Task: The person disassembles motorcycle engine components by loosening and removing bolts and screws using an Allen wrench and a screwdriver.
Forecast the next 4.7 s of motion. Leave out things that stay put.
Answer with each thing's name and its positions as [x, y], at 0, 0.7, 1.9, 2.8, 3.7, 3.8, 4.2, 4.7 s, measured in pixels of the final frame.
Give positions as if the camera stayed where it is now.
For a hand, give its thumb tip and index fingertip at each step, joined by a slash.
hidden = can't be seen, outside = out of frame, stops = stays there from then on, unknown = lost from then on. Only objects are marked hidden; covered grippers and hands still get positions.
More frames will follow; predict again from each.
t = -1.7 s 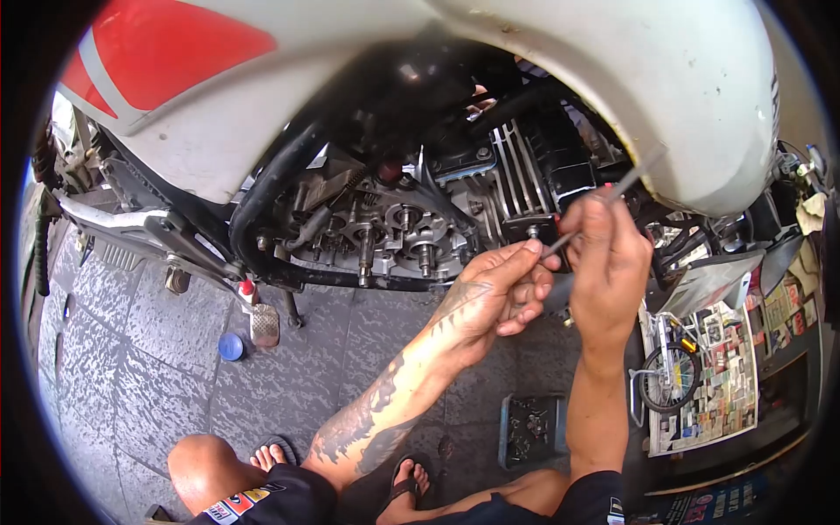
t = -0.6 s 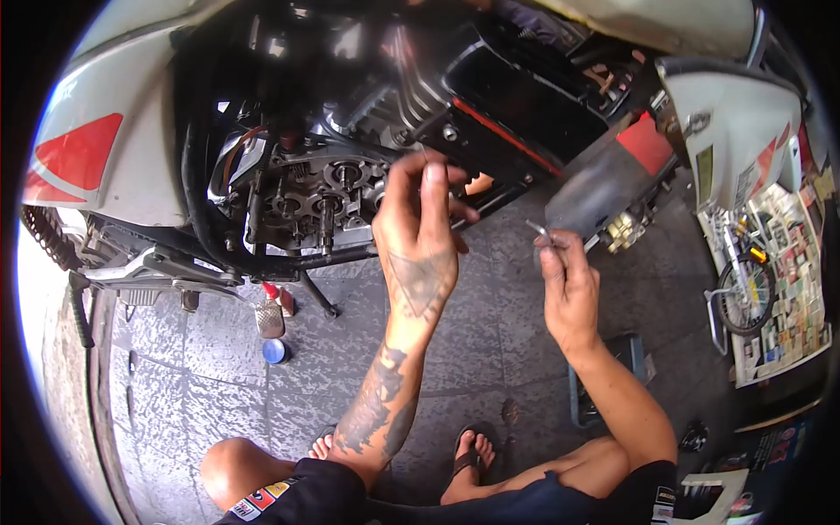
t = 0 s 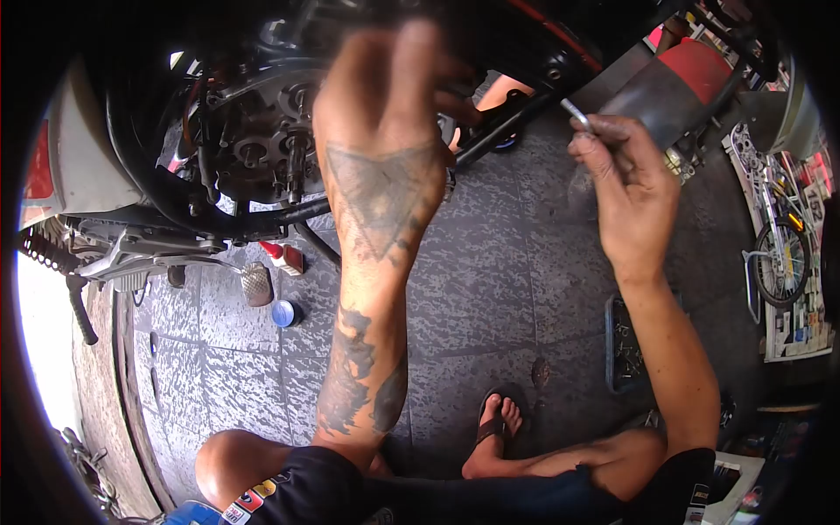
silver L-shaped Allen wrench: [576, 114] [564, 93] [561, 114] [510, 294] [512, 276] [512, 273] [514, 262] [524, 299]
left hand: [423, 25]/[433, 56] [447, 33]/[452, 67] [426, 38]/[437, 58] [544, 160]/[583, 44] [446, 399]/[463, 356] [447, 451]/[471, 394] [378, 471]/[385, 432] [389, 457]/[396, 423]
right hand: [582, 137]/[585, 122] [582, 113]/[585, 99] [551, 130]/[564, 136] [513, 300]/[512, 297] [495, 315]/[496, 311] [495, 304]/[497, 297] [439, 295]/[443, 285] [463, 330]/[468, 320]

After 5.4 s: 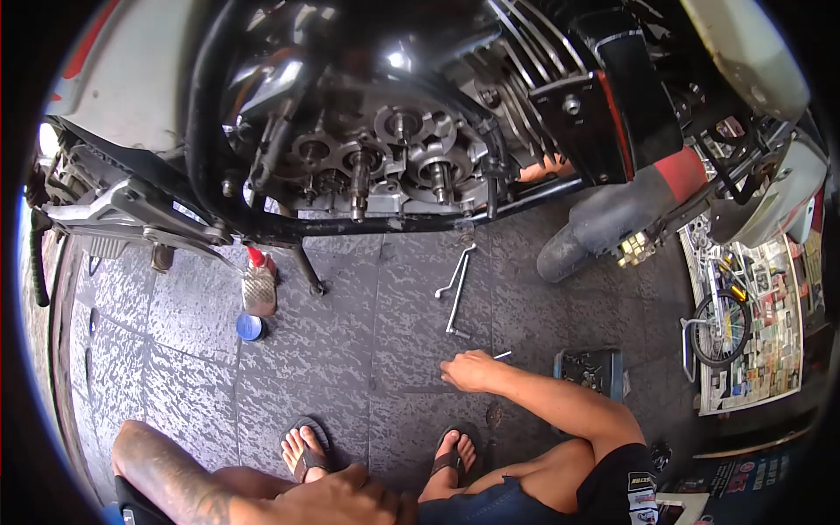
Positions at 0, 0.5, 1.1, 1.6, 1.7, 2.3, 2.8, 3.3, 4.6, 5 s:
left hand: outside outside/[400, 517] [412, 519]/[400, 493] [411, 510]/[406, 480] [412, 510]/[404, 481] [388, 427]/[363, 424] unknown
right hand: [445, 377]/[452, 371] [435, 382]/[440, 376] [438, 382]/[441, 373] [441, 373]/[444, 367] [440, 375]/[443, 368] [488, 383]/[493, 373] [672, 517]/[665, 517] unknown

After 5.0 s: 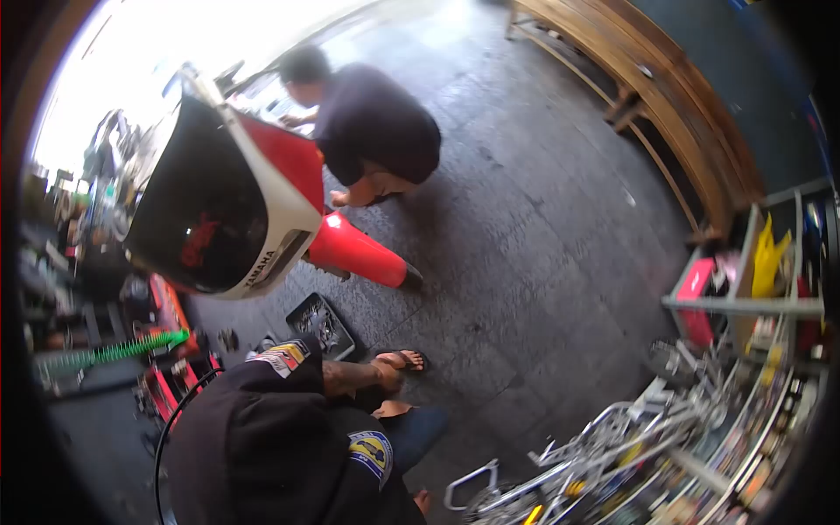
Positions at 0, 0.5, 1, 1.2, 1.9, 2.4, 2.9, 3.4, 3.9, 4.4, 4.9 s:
silver L-shaped Allen wrench: hidden hidden [584, 237] [588, 233] [584, 145] [563, 124] [560, 125] [560, 129] [559, 133] [566, 131] [562, 140]
left hand: [399, 383]/[398, 371] [474, 318]/[461, 315] [487, 254]/[477, 270] [485, 241]/[477, 264] [514, 206]/[518, 228] [510, 192]/[508, 215] [507, 200]/[500, 221] [497, 203]/[495, 223] [500, 199]/[498, 220] stops
right hand: [430, 485]/[424, 487] [607, 386]/[598, 393] [584, 233]/[583, 242] [584, 228]/[584, 237] [574, 138]/[574, 145] [557, 119]/[561, 126] [544, 116]/[551, 127] [546, 138]/[552, 145] [551, 136]/[556, 143] [557, 135]/[560, 143] [559, 139]/[562, 146]

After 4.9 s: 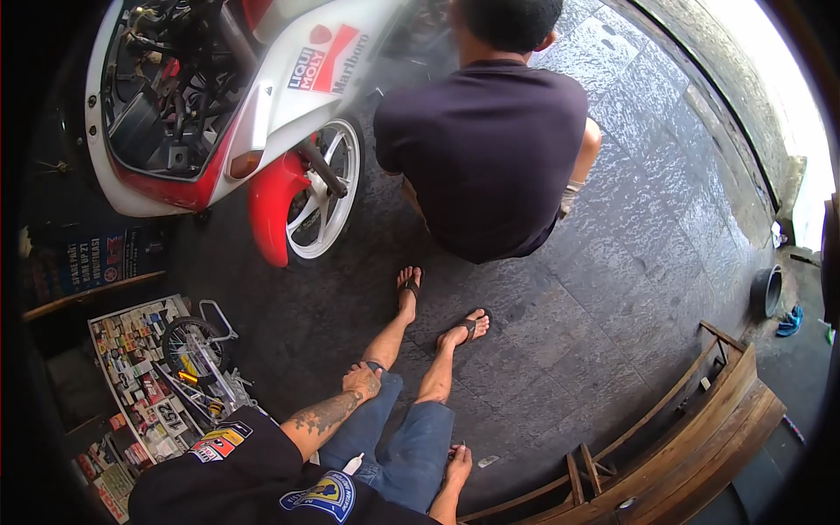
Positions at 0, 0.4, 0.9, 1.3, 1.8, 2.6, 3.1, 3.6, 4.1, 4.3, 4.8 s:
silver L-shaped Allen wrench: [461, 449] [463, 450] hidden hidden hidden hidden hidden hidden [538, 361] [585, 259] [548, 76]
left hand: [381, 371]/[361, 365] [381, 372]/[362, 366] [388, 375]/[364, 369] [384, 373]/[362, 369] [381, 371]/[359, 367] [385, 374]/[362, 367] [388, 370]/[365, 363] [380, 346]/[365, 345] [379, 259]/[378, 268] [402, 250]/[402, 262] [437, 166]/[444, 177]
right hand: [464, 446]/[453, 447] [465, 445]/[455, 446] [466, 442]/[457, 447] [459, 436]/[451, 442] [454, 434]/[449, 440] [457, 438]/[451, 441] [461, 438]/[468, 437] [482, 427]/[484, 425] [540, 358]/[535, 362] [586, 260]/[586, 262] [549, 76]/[550, 76]

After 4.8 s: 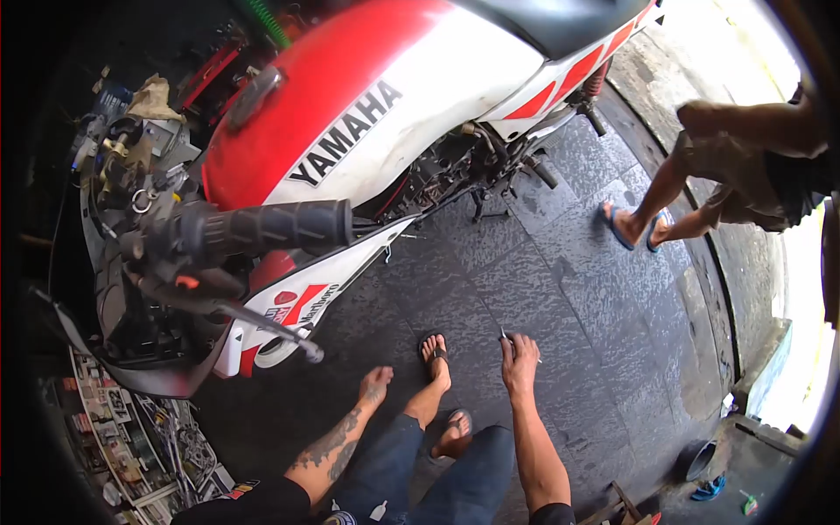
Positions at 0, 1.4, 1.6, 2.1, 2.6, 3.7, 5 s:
silver L-shaped Allen wrench: [505, 339] [444, 207] [441, 209] [440, 215] [445, 208] [450, 201] [428, 205]
left hand: [385, 368]/[390, 372] [425, 195]/[433, 186] [420, 196]/[428, 188] [417, 191]/[426, 190] stops
right hand: [505, 341]/[508, 337] [459, 226]/[453, 222] [456, 227]/[451, 222] [450, 234]/[445, 227] [472, 209]/[459, 220] [469, 212]/[473, 207] [450, 235]/[443, 228]

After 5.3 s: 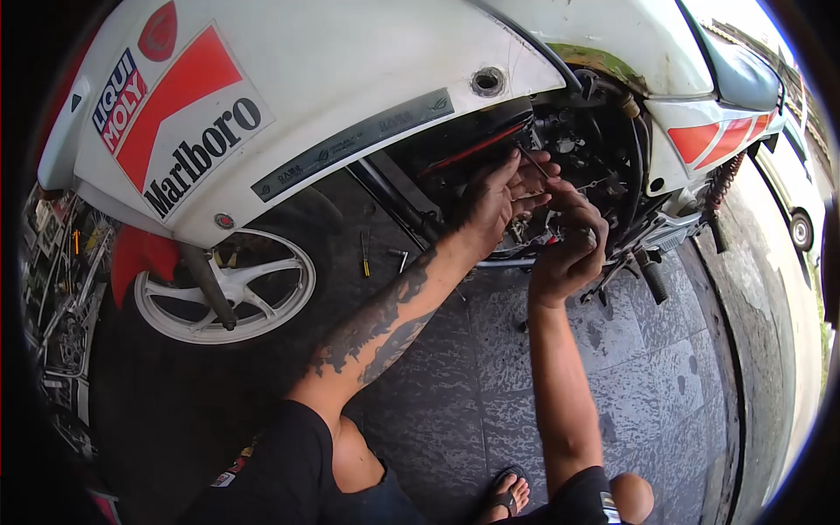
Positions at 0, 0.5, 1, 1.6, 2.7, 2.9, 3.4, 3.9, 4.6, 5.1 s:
silver L-shaped Allen wrench: [538, 168] [576, 203] [564, 203] [537, 231] [478, 252] [481, 246] [487, 268] [486, 262] [490, 261] [479, 267]
left hand: [517, 149]/[545, 159] [526, 154]/[545, 160] [527, 152]/[546, 163] [501, 184]/[526, 197] [446, 190]/[462, 201] [451, 188]/[463, 199] [460, 212]/[486, 223] [466, 213]/[488, 226] [468, 217]/[483, 231] [471, 226]/[495, 257]
right hand: [569, 241]/[549, 213] [612, 222]/[586, 222] [621, 233]/[566, 253] [579, 271]/[556, 262] [514, 288]/[497, 258] [498, 282]/[492, 269] [517, 291]/[515, 287] [499, 295]/[476, 319] [513, 295]/[498, 301] [512, 287]/[494, 294]

